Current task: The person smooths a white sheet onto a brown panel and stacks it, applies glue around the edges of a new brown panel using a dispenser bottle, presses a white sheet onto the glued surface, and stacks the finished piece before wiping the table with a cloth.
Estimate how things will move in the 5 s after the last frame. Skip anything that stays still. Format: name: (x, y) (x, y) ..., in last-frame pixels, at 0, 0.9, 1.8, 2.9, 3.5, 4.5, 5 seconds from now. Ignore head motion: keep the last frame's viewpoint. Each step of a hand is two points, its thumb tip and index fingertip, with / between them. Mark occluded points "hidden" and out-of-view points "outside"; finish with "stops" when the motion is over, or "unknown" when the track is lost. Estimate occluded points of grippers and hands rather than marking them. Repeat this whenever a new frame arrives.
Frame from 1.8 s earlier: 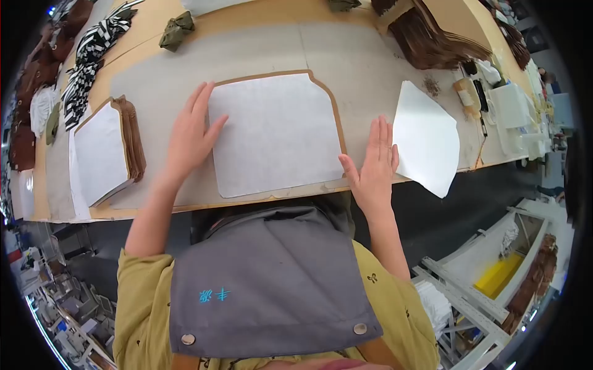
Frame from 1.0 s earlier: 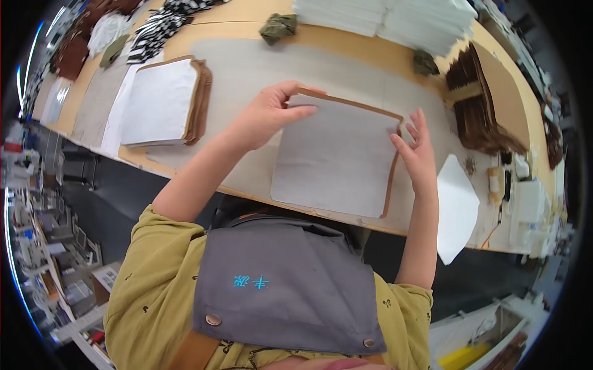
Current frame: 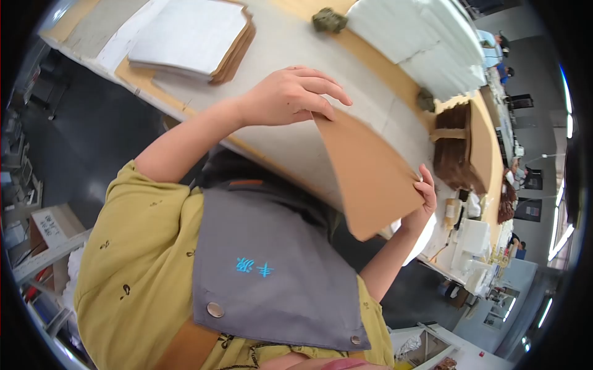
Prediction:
brown panel with white sheet attached: (369, 174) (329, 166) (376, 143) (333, 145) (335, 143) (361, 145) (368, 144)
left hand: (315, 115)/(330, 116) (279, 177)/(293, 169) (325, 132)/(330, 125) (307, 102)/(305, 110) (278, 139)/(276, 145) (365, 195)/(372, 198) (367, 202)/(371, 201)
right hand: (413, 189)/(417, 186) (371, 204)/(369, 192) (415, 181)/(413, 176) (360, 201)/(355, 201) (366, 195)/(361, 197) (370, 205)/(363, 203) (369, 206)/(362, 206)

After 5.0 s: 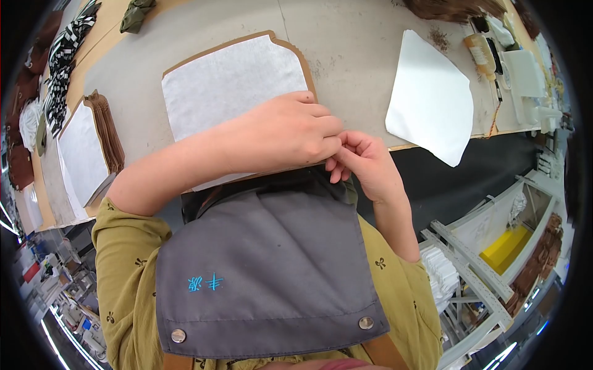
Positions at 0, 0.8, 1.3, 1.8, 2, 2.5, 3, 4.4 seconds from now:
brown panel with white sheet attached: (237, 92) (244, 93) (235, 105) (235, 105) (235, 105) (235, 105) (239, 97) (246, 106)
left hand: (315, 152)/(318, 149) (277, 131)/(279, 124) (269, 146)/(283, 117) (272, 190)/(290, 150) (274, 191)/(291, 156) (290, 157)/(299, 129) (308, 132)/(317, 133) (295, 131)/(276, 72)
right hand: (332, 145)/(324, 151) (329, 147)/(328, 149) (328, 132)/(302, 104) (333, 149)/(321, 143) (335, 151)/(322, 143) (335, 148)/(322, 141) (337, 149)/(322, 149) (334, 124)/(320, 118)

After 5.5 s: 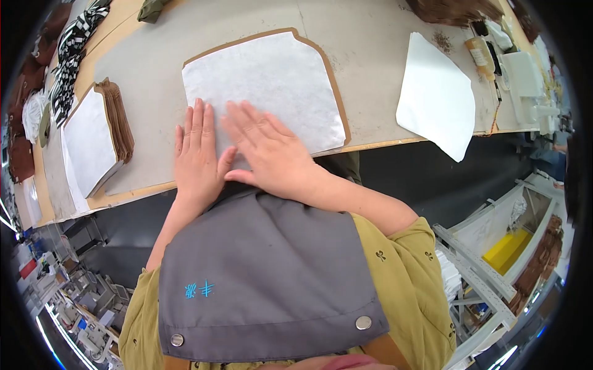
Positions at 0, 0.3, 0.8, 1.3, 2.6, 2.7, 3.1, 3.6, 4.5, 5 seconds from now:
brown panel with white sheet attached: (265, 92) (265, 92) (265, 92) (265, 92) (266, 104) (267, 104) (267, 103) (272, 102) (266, 101) (257, 108)
left hand: (230, 144)/(204, 106) (232, 145)/(205, 107) (233, 139)/(205, 99) (226, 128)/(196, 86) (272, 46)/(261, 30) (274, 47)/(266, 32) (278, 41)/(269, 39) (263, 37)/(264, 36) (178, 45)/(203, 70) (203, 124)/(207, 126)
right hand: (233, 171)/(227, 117) (291, 152)/(328, 100) (291, 112)/(322, 60) (289, 103)/(312, 47) (318, 75)/(332, 38) (317, 71)/(327, 38) (310, 52)/(313, 38) (308, 37)/(303, 48) (326, 48)/(319, 52) (343, 107)/(337, 88)

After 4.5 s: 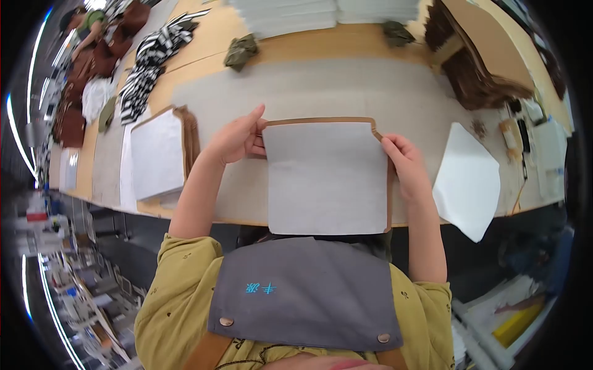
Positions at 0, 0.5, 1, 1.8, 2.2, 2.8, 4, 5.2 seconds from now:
brown panel with white sheet attached: (327, 176) (324, 177) (162, 160) (152, 159) (154, 159) (156, 160) (157, 155) (157, 155)
left hand: (263, 107)/(279, 133) (274, 182)/(275, 184) (134, 168)/(139, 169) (128, 163)/(133, 165) (131, 161)/(134, 162) (132, 161)/(135, 163) (206, 176)/(205, 170) (230, 169)/(234, 163)
right hand: (382, 141)/(376, 142) (387, 191)/(385, 175) (198, 148)/(194, 142) (174, 153)/(173, 148) (176, 150)/(174, 148) (178, 147)/(176, 144) (277, 132)/(283, 146) (523, 129)/(523, 120)

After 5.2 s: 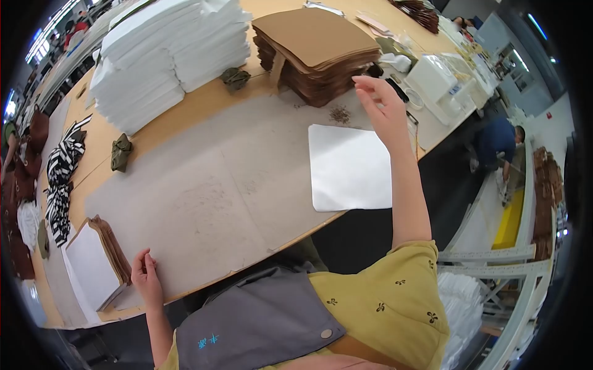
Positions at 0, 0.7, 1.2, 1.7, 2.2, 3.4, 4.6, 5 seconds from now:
plain brown panel: (315, 34) (312, 32) (314, 30) (308, 28) (228, 159) (214, 216) (222, 219) (222, 219)
glue dispenser bottle: (380, 101) (380, 101) (380, 101) (380, 101) (380, 101) (375, 97) (272, 152) (267, 154)
left hand: (146, 256)/(148, 250) (149, 256)/(151, 253) (150, 255)/(152, 252) (149, 256)/(150, 252) (161, 235)/(182, 235) (166, 236)/(156, 224) (158, 231)/(151, 218) (160, 231)/(156, 218)
right hand: (359, 92)/(357, 84) (312, 67)/(313, 59) (311, 58)/(313, 58) (329, 32)/(329, 34) (200, 213)/(196, 216) (372, 106)/(385, 83) (263, 151)/(263, 141) (244, 160)/(269, 139)

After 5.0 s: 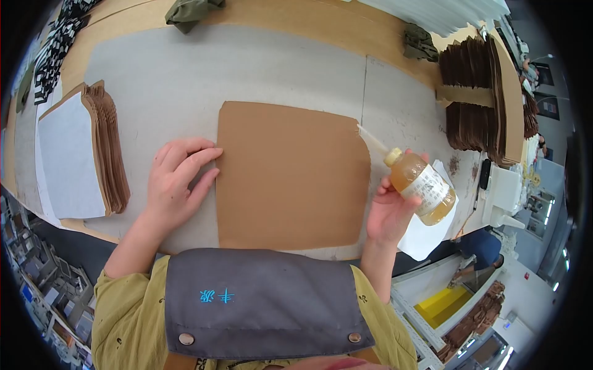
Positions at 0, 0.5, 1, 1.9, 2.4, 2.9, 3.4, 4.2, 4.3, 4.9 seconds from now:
glue dispenser bottle: (421, 187) (420, 188) (413, 187) (410, 189) (396, 182) (373, 172) (317, 168) (337, 198) (348, 201) (395, 186)
right hand: (422, 201)/(420, 158) (421, 199)/(417, 158) (407, 195)/(412, 157) (405, 196)/(408, 159) (385, 192)/(394, 149) (354, 182)/(370, 136) (264, 195)/(313, 116) (297, 205)/(337, 149) (306, 202)/(348, 149) (377, 194)/(393, 151)

